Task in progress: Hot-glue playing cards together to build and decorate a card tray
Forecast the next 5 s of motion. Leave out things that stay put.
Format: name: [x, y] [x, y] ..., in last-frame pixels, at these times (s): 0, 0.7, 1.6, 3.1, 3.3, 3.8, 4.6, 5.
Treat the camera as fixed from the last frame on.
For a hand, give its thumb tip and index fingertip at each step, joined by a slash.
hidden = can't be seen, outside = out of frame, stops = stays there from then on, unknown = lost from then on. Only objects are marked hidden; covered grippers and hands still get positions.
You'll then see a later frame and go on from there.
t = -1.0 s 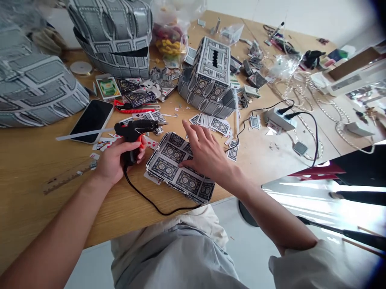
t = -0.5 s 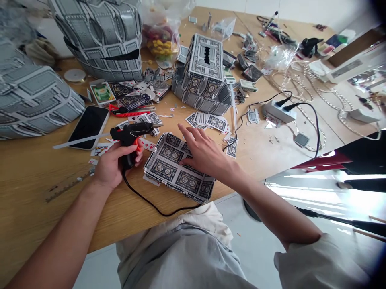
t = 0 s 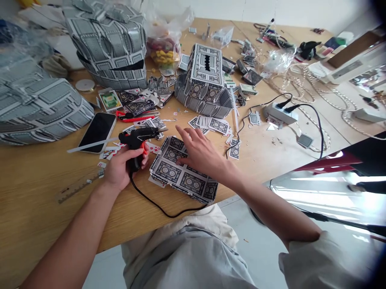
black hot glue gun with red trigger: [136, 140] [135, 139] [135, 141] [127, 139] stops
left hand: [145, 150]/[147, 149] [144, 150]/[146, 149] [145, 151]/[147, 150] [135, 148]/[139, 148] [135, 149]/[139, 149] [135, 149]/[140, 148] [135, 150]/[137, 149] [138, 150]/[141, 150]
right hand: [179, 159]/[176, 127] [170, 158]/[170, 123] [168, 154]/[166, 131] [169, 153]/[168, 135] [169, 154]/[168, 135] [169, 155]/[168, 134] [171, 155]/[170, 131] [175, 159]/[175, 134]

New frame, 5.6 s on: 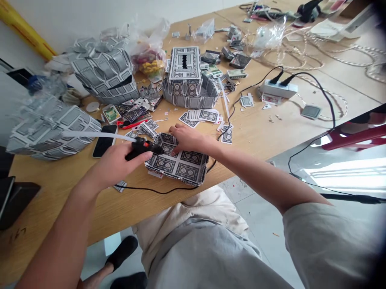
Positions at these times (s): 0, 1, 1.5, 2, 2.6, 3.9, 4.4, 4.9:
black hot glue gun with red trigger: [142, 148] [151, 148] [156, 150] [159, 150] [155, 148] [151, 148] stops
left hand: [151, 158]/[144, 157] [159, 153]/[148, 158] [163, 154]/[152, 159] [164, 154]/[153, 159] [162, 153]/[149, 159] [158, 153]/[145, 158] [155, 152]/[143, 157] [154, 151]/[141, 157]

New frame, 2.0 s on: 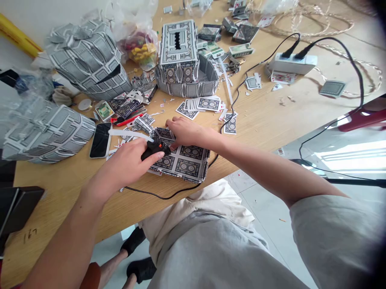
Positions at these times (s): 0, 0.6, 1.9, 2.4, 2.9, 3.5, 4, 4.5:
black hot glue gun with red trigger: [154, 148] [149, 146] [146, 145] [143, 146] [143, 145] [145, 146] stops
left hand: [160, 152]/[149, 157] [157, 150]/[144, 158] [153, 150]/[141, 156] [150, 150]/[138, 156] [149, 149]/[137, 155] [150, 150]/[139, 150] stops

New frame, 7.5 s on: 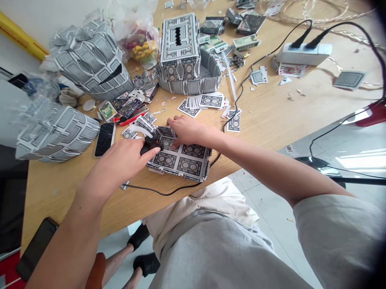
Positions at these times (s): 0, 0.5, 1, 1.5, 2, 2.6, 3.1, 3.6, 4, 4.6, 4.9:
black hot glue gun with red trigger: [150, 144] [148, 143] [146, 142] [147, 143] [152, 146] [152, 145] [130, 144] [118, 138] [116, 136] [114, 133] [112, 134]
rectangular playing-card tray: [180, 154] [179, 154] [180, 154] [179, 155] [180, 156] [180, 155] [178, 155] [180, 155] [170, 154] [170, 152] [168, 159]
left hand: [156, 148]/[146, 154] [154, 147]/[145, 151] [152, 146]/[141, 151] [152, 147]/[141, 153] [159, 149]/[149, 155] [158, 149]/[148, 156] [138, 146]/[141, 152] [114, 138]/[133, 147] [110, 133]/[130, 145] [111, 133]/[127, 143] [109, 135]/[125, 143]
right hand: [174, 148]/[168, 126] [174, 148]/[168, 126] [174, 148]/[168, 126] [174, 148]/[168, 126] [174, 148]/[168, 126] [174, 148]/[168, 126] [174, 148]/[168, 128] [173, 148]/[168, 129] [166, 144]/[160, 123] [163, 132]/[159, 133] [169, 132]/[169, 131]

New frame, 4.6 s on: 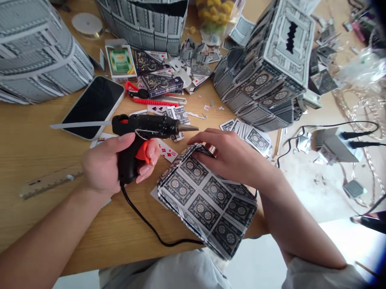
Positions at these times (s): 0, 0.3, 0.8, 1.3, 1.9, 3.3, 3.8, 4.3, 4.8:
black hot glue gun with red trigger: [138, 133] [131, 129] [131, 136] [131, 142] [131, 143] [132, 139] [132, 136] stops
rectangular playing-card tray: [206, 199] [194, 202] [195, 206] stops
left hand: [136, 135]/[150, 159] [127, 134]/[145, 156] [135, 139]/[149, 157] [140, 145]/[153, 161] [139, 150]/[151, 164] [142, 152]/[152, 160] [142, 149]/[154, 156] [145, 149]/[153, 156] [146, 149]/[154, 155]
right hand: [197, 153]/[188, 146] [204, 156]/[201, 150] [210, 124]/[199, 129] [200, 129]/[197, 135] [197, 132]/[198, 136] [197, 133]/[198, 135] [200, 131]/[199, 139] [200, 130]/[199, 137] [214, 125]/[213, 122]

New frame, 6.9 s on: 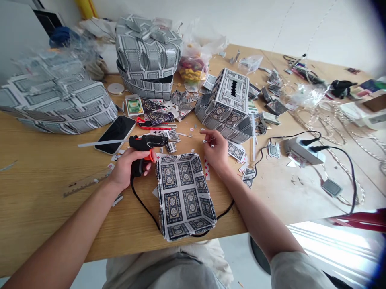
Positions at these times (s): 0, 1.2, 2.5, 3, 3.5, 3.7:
right hand: [207, 146]/[200, 134] [207, 148]/[197, 139] [202, 146]/[196, 143] [166, 245]/[157, 233] [168, 249]/[162, 236] [171, 246]/[167, 217]

